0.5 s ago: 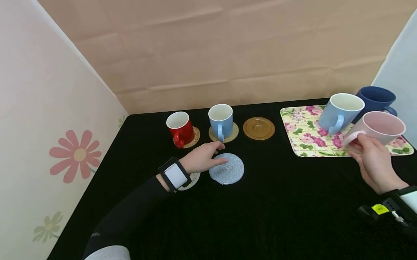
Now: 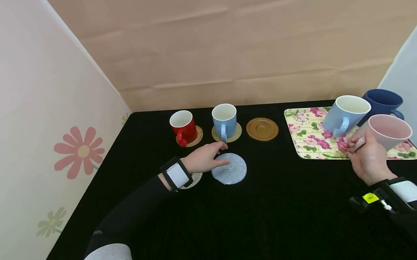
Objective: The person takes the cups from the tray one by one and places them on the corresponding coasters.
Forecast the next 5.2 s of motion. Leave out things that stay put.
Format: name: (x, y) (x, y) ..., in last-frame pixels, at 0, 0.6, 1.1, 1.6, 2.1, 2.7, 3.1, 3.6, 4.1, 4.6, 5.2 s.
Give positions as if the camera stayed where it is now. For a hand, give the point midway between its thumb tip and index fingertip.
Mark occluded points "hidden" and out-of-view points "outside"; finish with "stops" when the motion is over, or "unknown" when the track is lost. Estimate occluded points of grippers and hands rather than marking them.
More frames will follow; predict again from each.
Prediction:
pink mug: hidden (382, 128) (369, 123) (325, 123) (296, 119) (276, 114) (268, 116) (266, 117) stops
left hand: (232, 156) (235, 154) (250, 145) (258, 133) (259, 129) stops

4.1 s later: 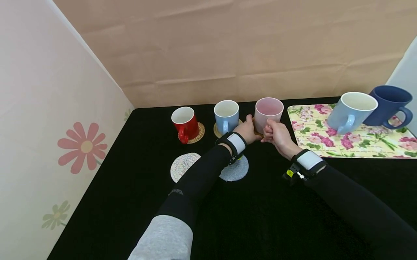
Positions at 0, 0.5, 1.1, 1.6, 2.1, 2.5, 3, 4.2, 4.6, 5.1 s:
light blue mug with white inside: (352, 111) (352, 111) (352, 111) (352, 111) (352, 111) (352, 111) (346, 113) (326, 128) (324, 130) (328, 130)
left hand: (261, 127) (262, 127) (262, 127) (261, 126) (262, 142) (255, 158) (253, 158) (255, 160) (273, 158) (312, 141)
right hand: (274, 127) (275, 126) (274, 126) (272, 125) (314, 131) (363, 116) (365, 96) (339, 113) (335, 116) (351, 140)

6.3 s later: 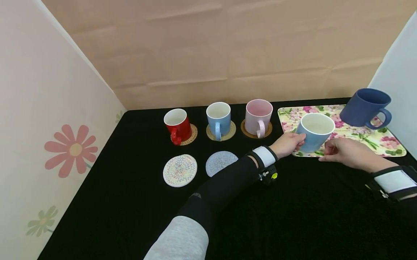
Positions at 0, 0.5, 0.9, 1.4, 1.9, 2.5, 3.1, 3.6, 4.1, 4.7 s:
light blue mug with white inside: (315, 131) (307, 132) (285, 141) (239, 152) (209, 158) (182, 159) (173, 160) stops
left hand: (308, 141) (297, 143) (272, 155) (227, 168) (198, 176) (173, 179) (166, 178) (169, 180) stops
right hand: (329, 160) (318, 155) (300, 151) (277, 158) (248, 162) (218, 162) (196, 167) (193, 168) stops

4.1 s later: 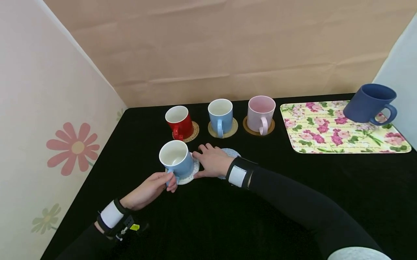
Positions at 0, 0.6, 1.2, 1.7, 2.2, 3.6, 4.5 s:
left hand: (172, 182) (173, 180) (175, 176) (174, 177) (173, 178) (161, 164) (264, 153)
right hand: (195, 167) (195, 166) (195, 166) (195, 166) (195, 166) (236, 167) (332, 120)

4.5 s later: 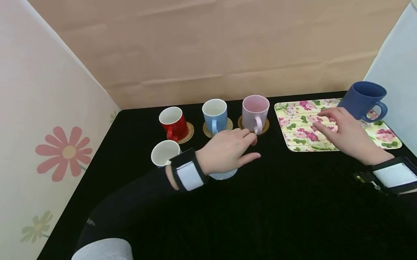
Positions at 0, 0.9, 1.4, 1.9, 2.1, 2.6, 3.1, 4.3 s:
dark blue mug: (362, 100) (359, 101) (354, 102) (349, 103) (347, 103) (326, 109) hidden (237, 152)
left hand: (259, 152) (271, 151) (268, 152) (262, 151) (257, 151) (236, 162) (223, 167) (220, 165)
right hand: (325, 118) (379, 104) unknown

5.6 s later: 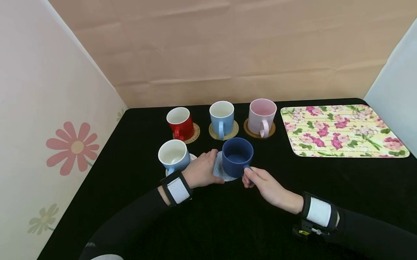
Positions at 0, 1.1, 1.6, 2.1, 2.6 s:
dark blue mug: (237, 157) (228, 156) stops
right hand: (250, 179) (239, 177) (236, 179) (231, 180) (231, 183)

